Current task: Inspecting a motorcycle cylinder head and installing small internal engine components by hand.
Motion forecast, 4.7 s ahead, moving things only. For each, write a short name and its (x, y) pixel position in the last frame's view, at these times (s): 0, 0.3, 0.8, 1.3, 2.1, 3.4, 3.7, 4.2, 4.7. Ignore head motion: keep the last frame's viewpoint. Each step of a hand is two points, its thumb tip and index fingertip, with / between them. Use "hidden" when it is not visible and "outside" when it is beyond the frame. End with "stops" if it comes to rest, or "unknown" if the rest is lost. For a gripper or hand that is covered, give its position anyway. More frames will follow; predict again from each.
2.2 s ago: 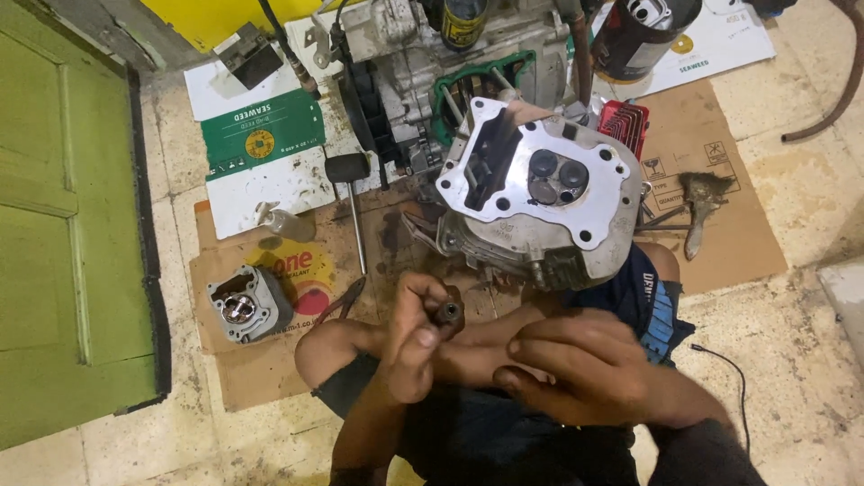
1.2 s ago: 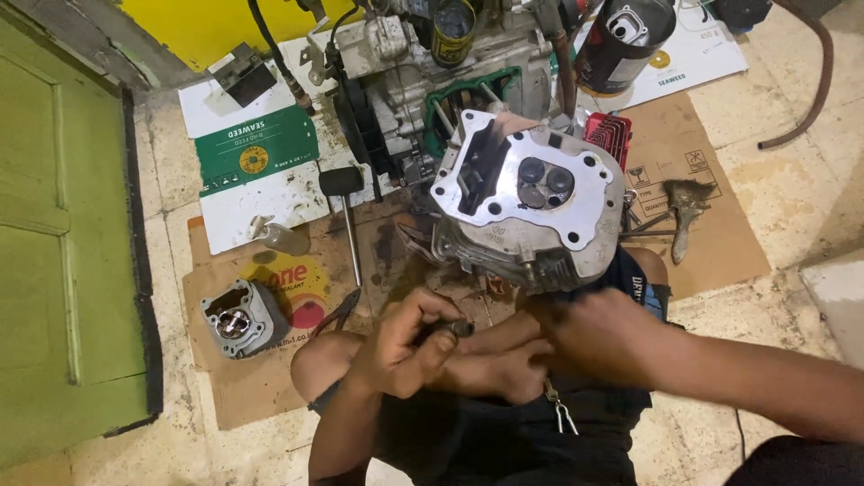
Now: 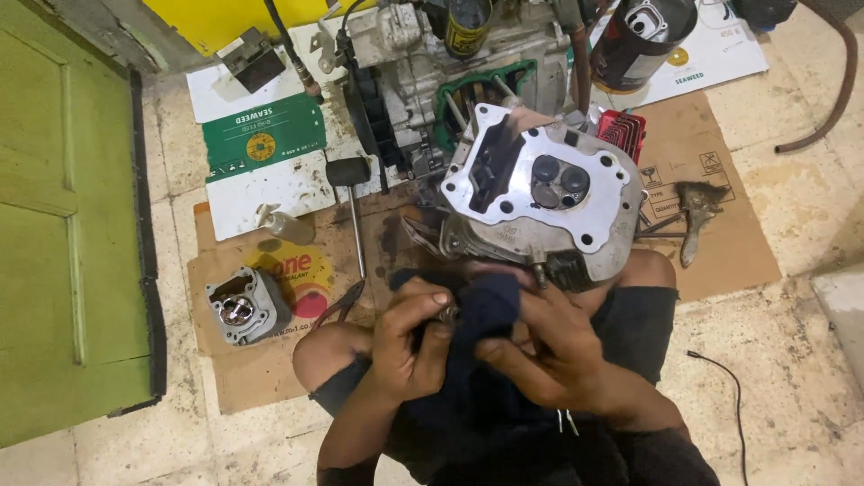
small cylindrical metal valve guide: (447, 313) (449, 290) (437, 278) (437, 286) (415, 271) (447, 294) (463, 312) (483, 317) (488, 318)
dark navy cloth rag: (483, 324) (470, 295) (466, 298) (463, 315) (551, 328) (638, 312) stops
left hand: (443, 325)/(439, 303) (445, 302)/(435, 276) (434, 288)/(430, 260) (433, 289)/(443, 264) (413, 274)/(414, 255) (448, 321)/(440, 289) (448, 332)/(463, 300) (468, 328)/(481, 297) (477, 333)/(486, 301)
right hand: (482, 348)/(483, 288) (465, 304)/(465, 290) (460, 288)/(463, 292) (470, 305)/(471, 293) (593, 309)/(601, 293) (485, 318)/(489, 309) (482, 319)/(481, 308) (492, 334)/(495, 306) (491, 320)/(498, 314)

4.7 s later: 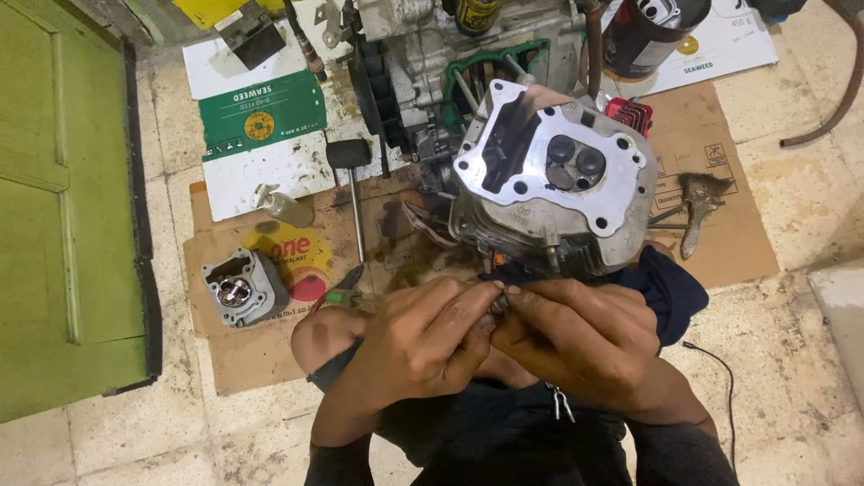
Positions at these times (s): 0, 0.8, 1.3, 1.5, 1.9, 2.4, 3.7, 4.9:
small cylindrical metal valve guide: (498, 304) (498, 332) (459, 324) (475, 308) (503, 257) (529, 166) (495, 134) (491, 98)
left hand: (486, 318)/(496, 286) (476, 331)/(495, 312) (458, 346)/(471, 339) (461, 321)/(491, 310) (503, 280)/(508, 231) (511, 188)/(532, 160) (519, 150)/(496, 126) (466, 119)/(482, 127)
right hand: (501, 306)/(509, 300) (516, 340)/(518, 320) (495, 353)/(492, 299) (490, 324)/(474, 277) (529, 280)/(518, 238) (530, 177)/(539, 151) (551, 123)/(549, 94) (525, 110)/(535, 90)

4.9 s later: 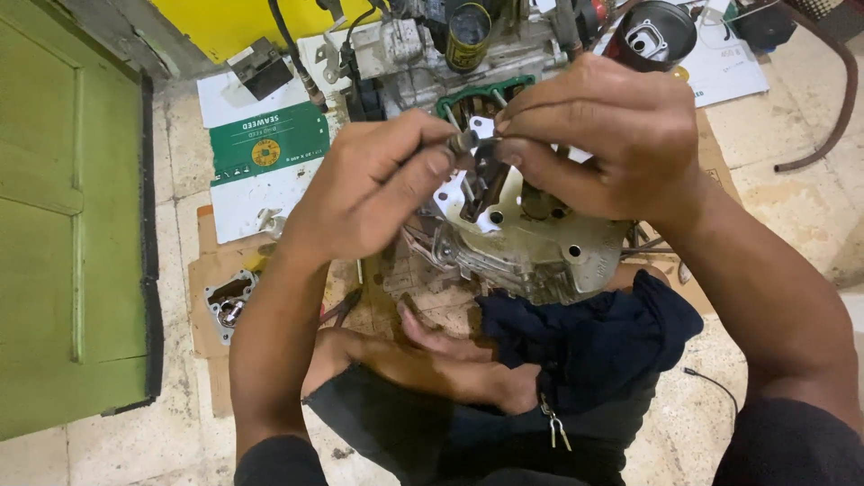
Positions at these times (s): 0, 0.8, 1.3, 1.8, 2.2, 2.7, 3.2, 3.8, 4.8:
small cylindrical metal valve guide: (464, 140) (459, 122) (461, 138) (465, 87) (467, 71) (481, 117) (451, 115) (436, 82) (448, 82)
left hand: (440, 160)/(460, 165) (436, 139)/(460, 157) (466, 162)/(482, 122) (444, 105)/(461, 88) (449, 99)/(458, 98) (473, 146)/(475, 107) (422, 125)/(456, 99) (416, 106)/(425, 79) (429, 108)/(457, 95)
right hand: (497, 150)/(506, 133) (506, 137)/(515, 126) (480, 141)/(488, 142) (476, 107)/(486, 115) (473, 103)/(486, 89) (493, 133)/(503, 119) (516, 78)/(516, 76) (447, 74)/(460, 71) (484, 57)/(485, 34)

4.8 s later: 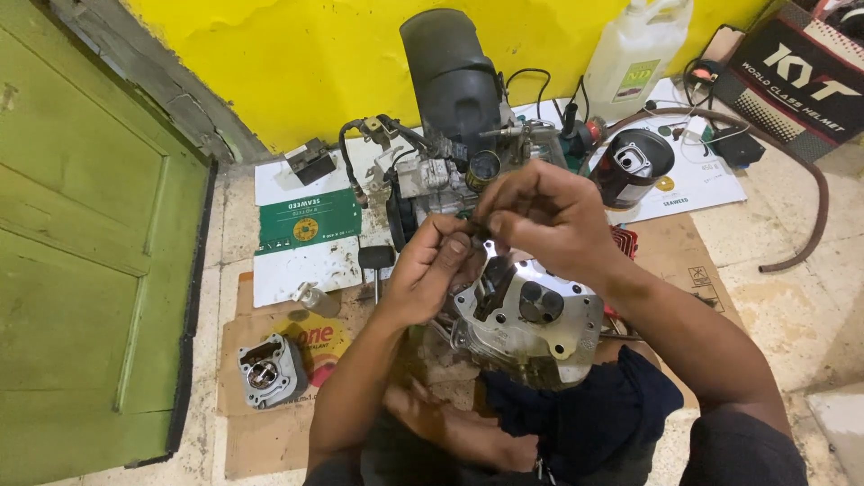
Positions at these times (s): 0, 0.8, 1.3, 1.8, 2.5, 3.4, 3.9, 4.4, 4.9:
small cylindrical metal valve guide: (471, 229) (465, 235) (479, 222) (474, 228) (470, 221) (466, 218) (464, 235) (450, 221) (463, 215)
left hand: (456, 241)/(477, 234) (458, 251)/(468, 224) (470, 239)/(465, 214) (460, 234)/(480, 220) (462, 235)/(474, 217) (460, 232)/(462, 211) (462, 247)/(471, 246) (445, 230)/(457, 218) (457, 234)/(460, 189)
right hand: (496, 220)/(497, 208) (501, 220)/(492, 223) (504, 239)/(503, 217) (512, 233)/(512, 226) (488, 228)/(483, 213) (479, 237)/(491, 259) (495, 227)/(520, 239) (520, 229)/(496, 231) (487, 234)/(485, 245)

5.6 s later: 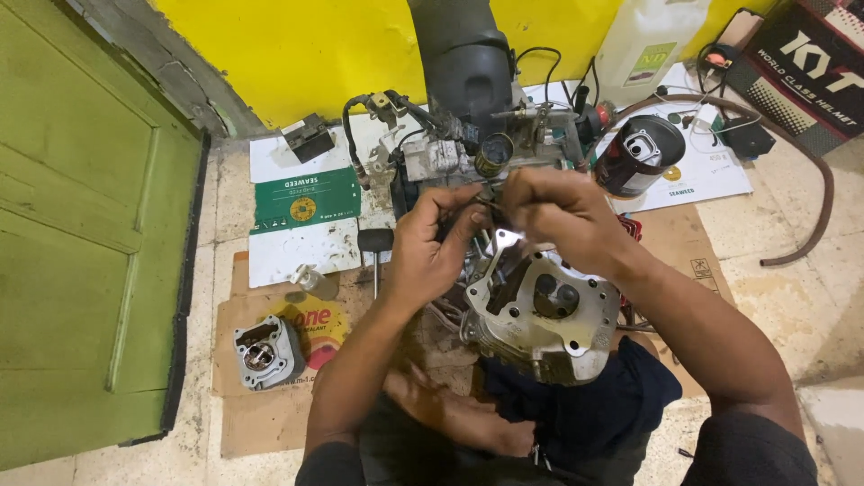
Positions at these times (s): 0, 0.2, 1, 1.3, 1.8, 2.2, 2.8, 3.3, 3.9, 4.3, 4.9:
small cylindrical metal valve guide: (483, 203) (481, 198) (495, 211) (486, 198) (476, 194) (484, 208) (471, 186) (464, 196) (482, 196) (481, 203) (483, 215)
left hand: (471, 211)/(472, 191) (465, 207)/(469, 189) (485, 218)/(493, 206) (484, 213)/(490, 201) (473, 200)/(476, 188) (474, 215)/(481, 206) (474, 199)/(469, 177) (454, 204)/(464, 189) (478, 214)/(485, 203) (477, 215)/(483, 203) (478, 223)/(488, 220)
right hand: (514, 218)/(511, 231) (498, 211)/(496, 211) (497, 191)/(500, 201) (494, 196)/(493, 196) (494, 210)/(493, 205) (499, 191)/(497, 198) (485, 197)/(477, 192) (503, 205)/(501, 208) (492, 194)/(487, 194) (496, 215)/(488, 219) (487, 198)/(486, 202)

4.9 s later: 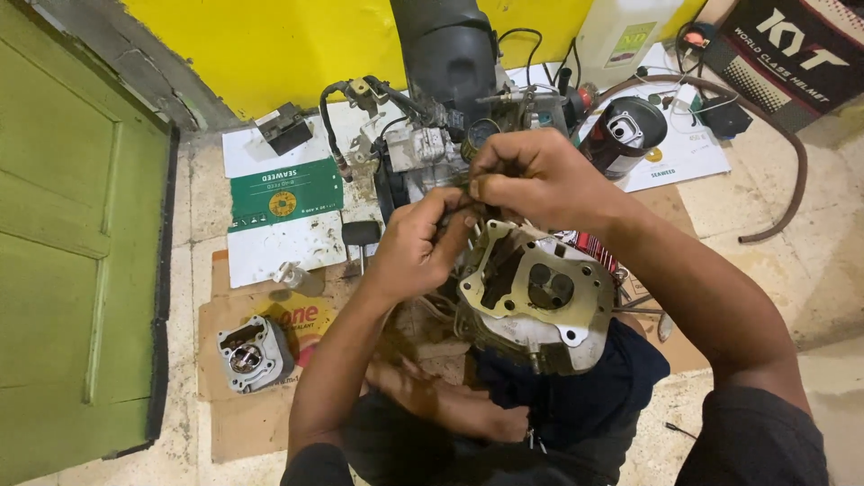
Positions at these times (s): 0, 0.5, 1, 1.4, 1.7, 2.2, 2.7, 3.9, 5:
small cylindrical metal valve guide: (473, 205) (461, 191) (466, 206) (452, 189) (444, 179) (461, 197) hidden (473, 205) (490, 210)
left hand: (468, 214)/(477, 211) (457, 199)/(463, 189) (448, 205)/(465, 197) (462, 206)/(464, 213) (441, 179)/(455, 181) (446, 189)/(469, 198) (467, 199)/(466, 197) (479, 213)/(487, 214) (483, 213)/(497, 217)
right hand: (476, 187)/(475, 192) (476, 204)/(474, 202) (485, 204)/(489, 215) (461, 181)/(459, 183) (461, 192)/(465, 194) (486, 196)/(488, 207) (475, 188)/(474, 189) (484, 185)/(484, 187) (501, 190)/(499, 195)

